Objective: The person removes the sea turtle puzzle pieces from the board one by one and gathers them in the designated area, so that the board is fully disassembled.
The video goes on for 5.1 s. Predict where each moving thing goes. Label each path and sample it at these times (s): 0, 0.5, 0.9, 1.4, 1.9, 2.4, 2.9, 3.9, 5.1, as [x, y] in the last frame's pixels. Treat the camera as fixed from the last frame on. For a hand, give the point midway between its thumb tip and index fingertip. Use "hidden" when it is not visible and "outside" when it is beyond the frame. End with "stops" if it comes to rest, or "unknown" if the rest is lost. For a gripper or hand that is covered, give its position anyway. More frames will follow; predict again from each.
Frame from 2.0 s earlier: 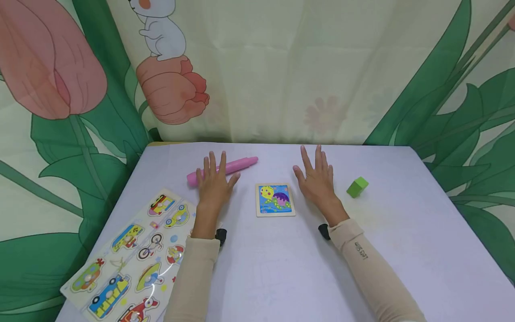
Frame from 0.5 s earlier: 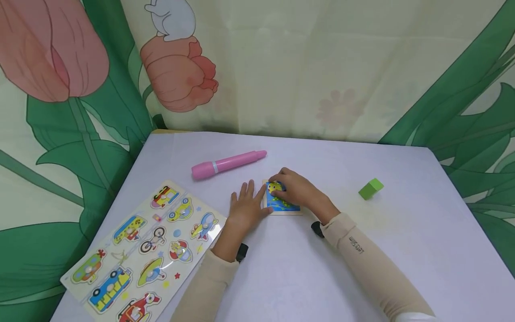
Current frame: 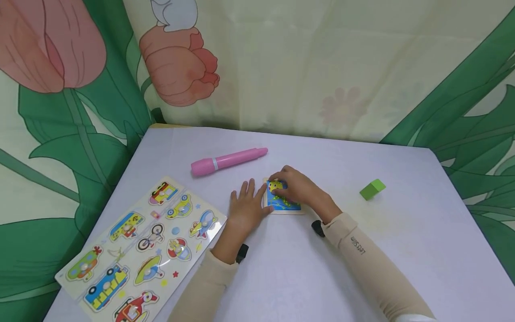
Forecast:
blue puzzle piece with yellow turtle face: [274, 186] [274, 186] [274, 186] [274, 186] [274, 185] [280, 180] [319, 174] [310, 171] [310, 171]
right hand: [274, 188] [273, 187] [272, 187] [272, 187] [272, 186] [283, 182] [324, 171] [314, 167] [282, 187]

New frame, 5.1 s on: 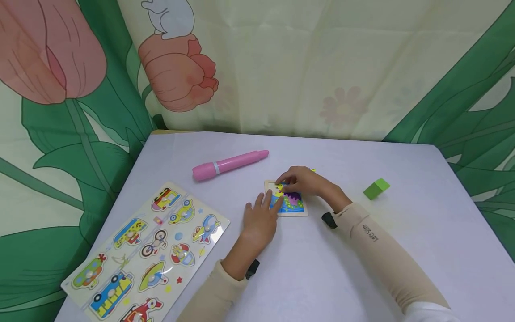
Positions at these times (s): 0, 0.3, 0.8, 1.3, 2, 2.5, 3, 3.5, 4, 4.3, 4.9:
blue and yellow puzzle piece: [282, 188] [282, 187] [283, 186] [302, 175] [324, 174] stops
right hand: [283, 188] [282, 189] [283, 186] [308, 169] [329, 170] [328, 169] [311, 171] [293, 191] stops

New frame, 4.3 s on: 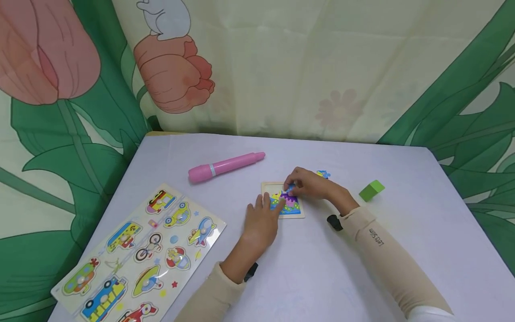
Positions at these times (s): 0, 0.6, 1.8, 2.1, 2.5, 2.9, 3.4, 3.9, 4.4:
blue corner puzzle piece with purple tip: [291, 190] [292, 186] [334, 172] [337, 174] stops
left hand: [282, 212] [285, 213] [285, 214] [285, 214] [285, 213] [285, 213] [284, 215] [280, 223] [280, 230]
right hand: [291, 194] [290, 190] [340, 169] [344, 172] [343, 171] [342, 170] [298, 179] [281, 195] [279, 196]

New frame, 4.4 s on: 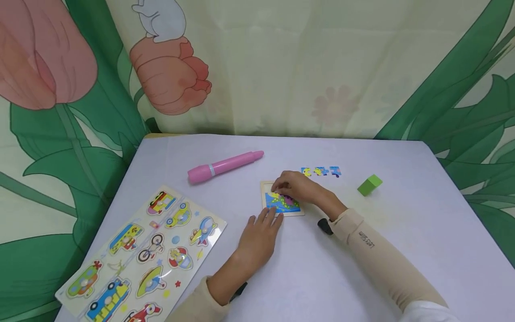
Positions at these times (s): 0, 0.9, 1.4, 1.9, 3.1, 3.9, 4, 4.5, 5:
blue puzzle piece with yellow turtle neck: [271, 198] [271, 196] [271, 194] [298, 184] [308, 187] hidden hidden hidden hidden
left hand: [280, 227] [280, 224] [281, 225] [279, 225] [279, 225] [282, 223] [284, 223] [288, 222] [289, 222]
right hand: [278, 193] [274, 197] [274, 195] [302, 180] [311, 183] [283, 196] stops

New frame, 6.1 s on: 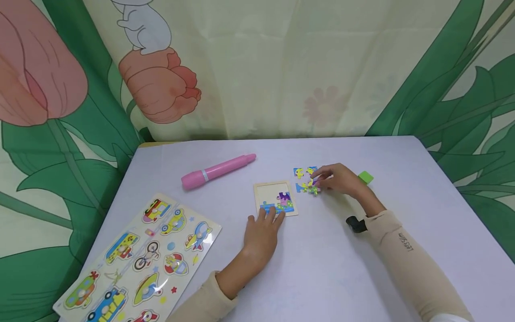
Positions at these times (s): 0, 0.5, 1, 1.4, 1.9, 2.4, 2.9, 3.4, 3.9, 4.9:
purple turtle shell puzzle piece: [284, 198] [284, 198] [284, 198] [284, 198] [284, 196] [285, 195] [301, 186] [330, 180] [332, 184] hidden
right hand: [317, 182] [323, 179] [322, 181] [316, 181] [287, 198] [287, 197] [307, 184] [336, 178] [340, 181] [330, 179]

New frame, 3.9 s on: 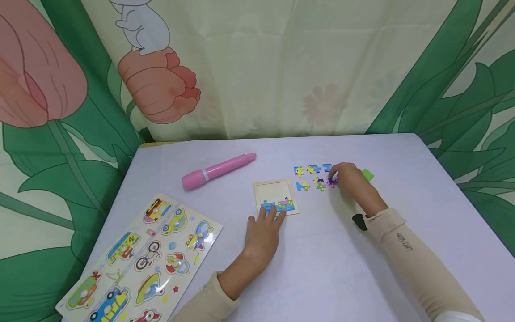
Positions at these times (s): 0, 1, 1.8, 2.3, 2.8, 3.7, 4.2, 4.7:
blue water corner puzzle piece: [266, 206] [266, 206] [266, 206] [266, 206] [266, 206] [265, 207] [265, 206] [303, 199]
left hand: [281, 222] [281, 223] [276, 229] [258, 213] [261, 207] stops
right hand: [340, 180] [330, 177] [276, 201] [276, 202] [272, 203] [268, 205] [270, 203] [307, 194]

